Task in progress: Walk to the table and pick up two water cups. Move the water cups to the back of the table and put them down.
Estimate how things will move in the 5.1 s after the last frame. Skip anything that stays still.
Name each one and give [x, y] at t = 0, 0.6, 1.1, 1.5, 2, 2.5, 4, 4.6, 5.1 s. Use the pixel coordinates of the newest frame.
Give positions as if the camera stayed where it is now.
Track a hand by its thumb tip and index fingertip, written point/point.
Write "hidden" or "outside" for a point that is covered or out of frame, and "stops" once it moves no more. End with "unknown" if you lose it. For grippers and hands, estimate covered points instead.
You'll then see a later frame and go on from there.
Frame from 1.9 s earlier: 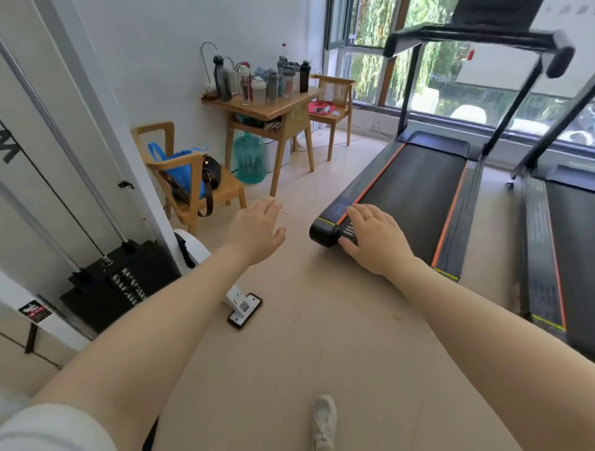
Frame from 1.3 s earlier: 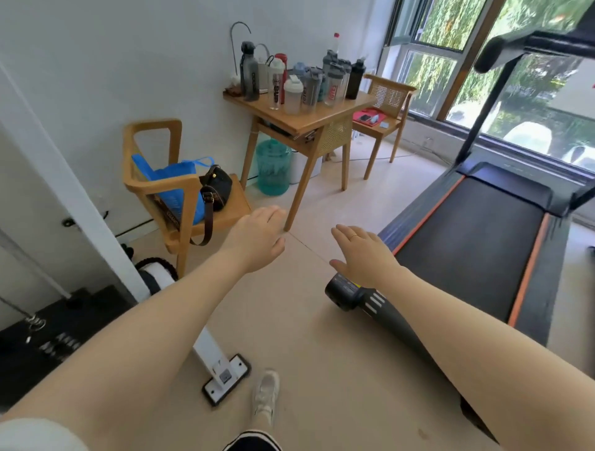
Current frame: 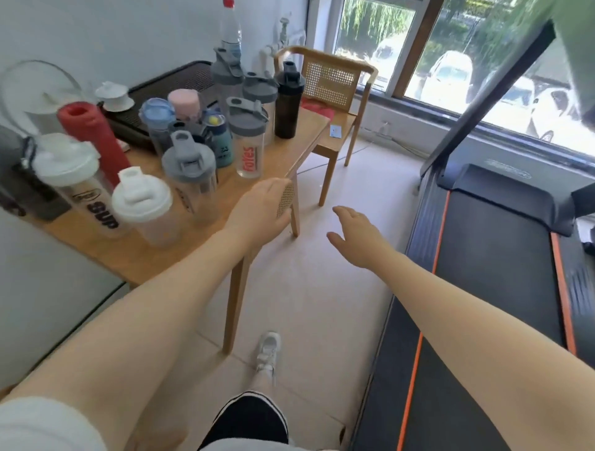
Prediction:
clear shaker with gray lid: [263, 104] [263, 104] [263, 104] [263, 104] [257, 110] [261, 32] outside [46, 109] [57, 127]
tall black shaker: [287, 102] [287, 102] [287, 102] [288, 101] [290, 97] [301, 7] [78, 68] [107, 114] [114, 116]
left hand: [290, 200]/[290, 168] [306, 94]/[311, 78] [292, 65]/[276, 60] [283, 81]/[252, 65] [285, 85]/[248, 78] outside outside [66, 89]/outside [75, 111]/[19, 96]
right hand: [329, 227]/[334, 201] [321, 123]/[314, 118] [302, 64]/[290, 49] [299, 82]/[288, 62] [303, 91]/[291, 64] outside [81, 75]/[61, 42] [113, 119]/[95, 95] [63, 102]/[24, 76]

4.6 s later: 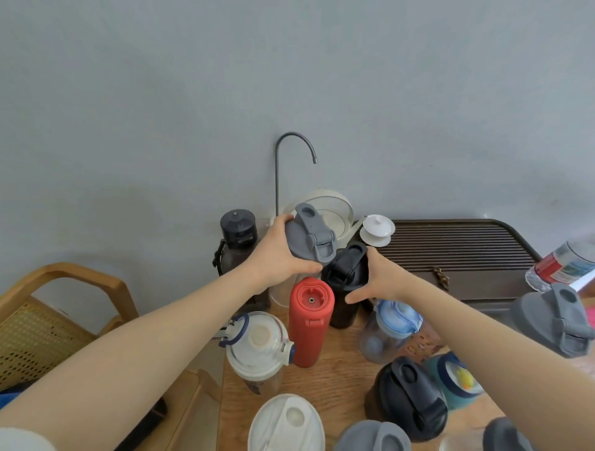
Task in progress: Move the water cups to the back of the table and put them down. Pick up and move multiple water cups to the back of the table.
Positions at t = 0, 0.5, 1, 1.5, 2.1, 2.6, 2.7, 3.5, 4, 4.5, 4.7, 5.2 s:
clear shaker with gray lid: [303, 249] [302, 258] [306, 266] [301, 264] [292, 262] stops
tall black shaker: [345, 286] [349, 297] [348, 289] [337, 279] [340, 272] stops
clear gray-lidded shaker with red logo: [493, 437] [493, 437] [493, 437] [493, 437] [493, 437] [493, 437] [493, 437] [493, 437] [493, 437] outside outside [538, 345]
smoky gray shaker: [544, 324] [544, 324] [544, 324] [544, 324] [544, 324] [544, 324] [544, 324] [544, 324] [534, 338] [577, 372] outside outside
red flask: [310, 322] [310, 322] [310, 322] [310, 322] [309, 325] [335, 373] [339, 380] [343, 384] stops
clear bottle with white lid and navy loop: [258, 352] [258, 352] [258, 352] [258, 352] [261, 354] [269, 360] [271, 360] [247, 380] stops
left hand: [324, 269]/[297, 215] [317, 279]/[294, 231] [326, 269]/[307, 230] [307, 277]/[307, 222] [279, 353]/[285, 292] [276, 378]/[289, 311] [276, 377]/[286, 315] [460, 407]/[436, 354] outside/[581, 409] outside/[548, 413] outside/[579, 410] outside/[580, 265]
right hand: [344, 303]/[353, 254] [315, 265]/[310, 221] [335, 278]/[349, 231] [340, 294]/[340, 232] [300, 339]/[289, 280] [332, 391]/[319, 331] [336, 403]/[323, 340] [498, 357]/[496, 317] [537, 339]/[574, 283] [573, 382]/outside outside outside

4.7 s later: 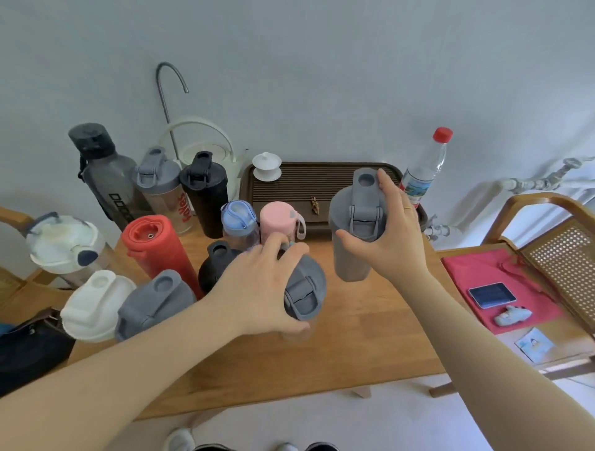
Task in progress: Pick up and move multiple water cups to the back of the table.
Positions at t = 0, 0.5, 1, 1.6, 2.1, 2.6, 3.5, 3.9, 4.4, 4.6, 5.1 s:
clear gray-lidded shaker with red logo: [299, 293] [202, 159] [66, 151] [116, 209] [109, 208] [115, 205] [104, 208] [98, 208] stops
smoky gray shaker: [356, 226] [278, 122] [156, 143] [162, 220] [164, 223] [152, 205] [145, 206] stops
clear bottle with white lid and navy loop: [71, 251] [71, 251] [71, 251] [71, 251] [71, 251] [71, 251] [71, 251] [71, 251] [98, 265] [91, 277] [74, 260]
left hand: [311, 326]/[308, 249] [167, 170]/[163, 69] [19, 148]/[36, 84] [75, 219]/[112, 168] [78, 219]/[94, 163] [97, 217]/[91, 168] [89, 207]/[83, 163] [22, 196]/[72, 168] [62, 271]/[100, 223] [50, 280]/[89, 231] [81, 324]/[90, 256]
right hand: [338, 231]/[378, 170] [232, 104]/[295, 20] [100, 106]/[147, 55] [120, 214]/[133, 160] [110, 221]/[136, 173] [99, 199]/[134, 158] [107, 206]/[115, 154] [104, 185]/[123, 151] [127, 260]/[137, 210] [125, 270]/[132, 216] [112, 368]/[147, 266]

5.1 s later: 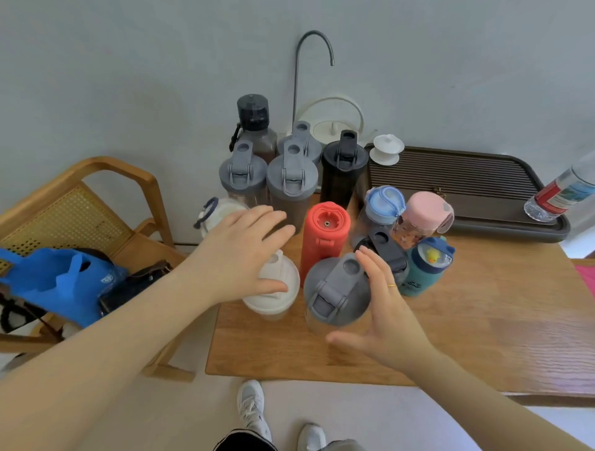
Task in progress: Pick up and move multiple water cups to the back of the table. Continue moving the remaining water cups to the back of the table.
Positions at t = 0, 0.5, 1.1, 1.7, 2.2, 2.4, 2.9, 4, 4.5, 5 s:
red flask: [324, 238] [324, 238] [324, 238] [324, 238] [324, 238] [324, 238] [324, 238] [276, 246] [267, 241] [223, 219]
clear bottle with white lid and navy loop: [219, 218] [219, 218] [219, 218] [234, 237] [294, 292] [311, 310] [313, 318] stops
small shaker with white lid: [272, 288] [279, 285] [282, 316] [241, 322] [233, 320] [243, 314] [242, 306] stops
gray-lidded shaker with dark Foyes logo: [336, 296] [361, 311] [393, 324] stops
short black shaker: [383, 258] [383, 258] [383, 258] [383, 258] [383, 258] [383, 258] [383, 258] [357, 273] [362, 285] [362, 285]
left hand: [277, 295]/[282, 231] [294, 325]/[305, 254] [282, 342]/[309, 284] [201, 369]/[247, 330] [193, 361]/[237, 325] [214, 365]/[253, 308] [272, 253]/[289, 219] [285, 253]/[295, 188] [246, 223]/[263, 172] [237, 237]/[233, 177]
right hand: [322, 343]/[346, 250] [352, 343]/[371, 268] [342, 323]/[358, 253] [213, 255]/[214, 195] [266, 309]/[286, 245] [280, 327]/[310, 262] [277, 297]/[311, 230] [338, 265]/[340, 230] [260, 249]/[258, 196] [212, 224]/[216, 178]

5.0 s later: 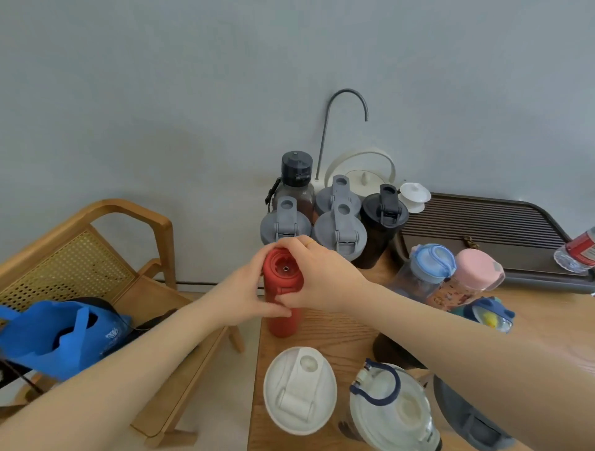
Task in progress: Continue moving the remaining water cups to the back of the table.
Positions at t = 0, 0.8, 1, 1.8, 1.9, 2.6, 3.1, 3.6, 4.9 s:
clear gray-lidded shaker with red logo: [284, 226] [274, 257] [273, 260] [357, 307] [364, 291] [371, 265] [372, 263] [375, 258] [380, 252]
smoky gray shaker: [339, 233] [339, 233] [339, 233] [339, 233] [339, 233] [339, 233] [338, 250] [339, 251] [329, 248]
red flask: [283, 292] [223, 280] [227, 279] [287, 251] [288, 243] [287, 220] stops
clear bottle with white lid and navy loop: [390, 409] [390, 409] [390, 409] [390, 409] [390, 409] [390, 409] [390, 409] [390, 409] [326, 309]
left hand: [294, 310]/[289, 243] [242, 286]/[222, 230] [247, 283]/[227, 228] [303, 254]/[287, 208] [303, 249]/[287, 204] [320, 235]/[301, 179] [349, 255]/[353, 227] [348, 263]/[363, 215] [301, 353]/[300, 272]
right hand: [271, 297]/[270, 244] [260, 268]/[274, 220] [273, 282]/[272, 235] [358, 303]/[368, 271] [365, 292]/[377, 262] [366, 269]/[386, 206] [376, 275]/[373, 212] [373, 270]/[381, 204] [301, 321]/[332, 254]

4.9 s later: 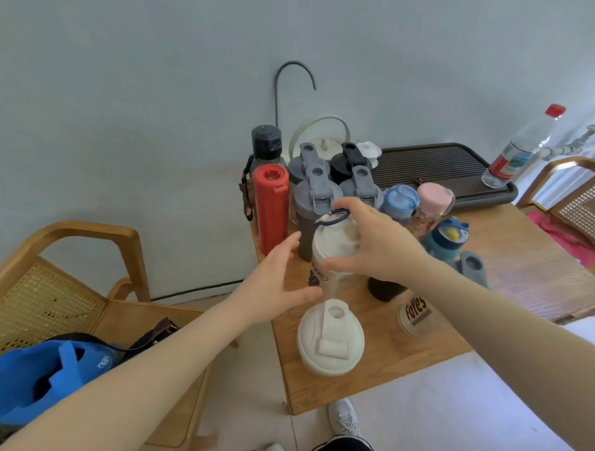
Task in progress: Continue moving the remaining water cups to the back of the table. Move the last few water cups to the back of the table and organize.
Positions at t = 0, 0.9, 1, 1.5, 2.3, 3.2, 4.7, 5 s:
clear bottle with white lid and navy loop: [334, 251] [281, 235] [280, 236] [281, 231] stops
gray-lidded shaker with dark Foyes logo: [440, 300] [440, 300] [440, 300] [440, 300] [440, 300] [374, 255] [365, 288] [353, 285]
short black shaker: [386, 286] [386, 286] [386, 286] [386, 269] [333, 270] [323, 262] [341, 239] [344, 227]
left hand: [326, 289]/[303, 227] [293, 246]/[270, 207] [293, 247]/[266, 208] [304, 265]/[306, 239] [365, 268]/[364, 234] [340, 271]/[343, 239] [395, 303]/[380, 236] [380, 289]/[365, 231]
right hand: [321, 261]/[330, 201] [336, 240]/[330, 231] [349, 246]/[343, 234] [372, 260]/[389, 224] [410, 263]/[410, 236] [378, 262]/[377, 207] [370, 233]/[351, 220] [346, 238]/[325, 222]

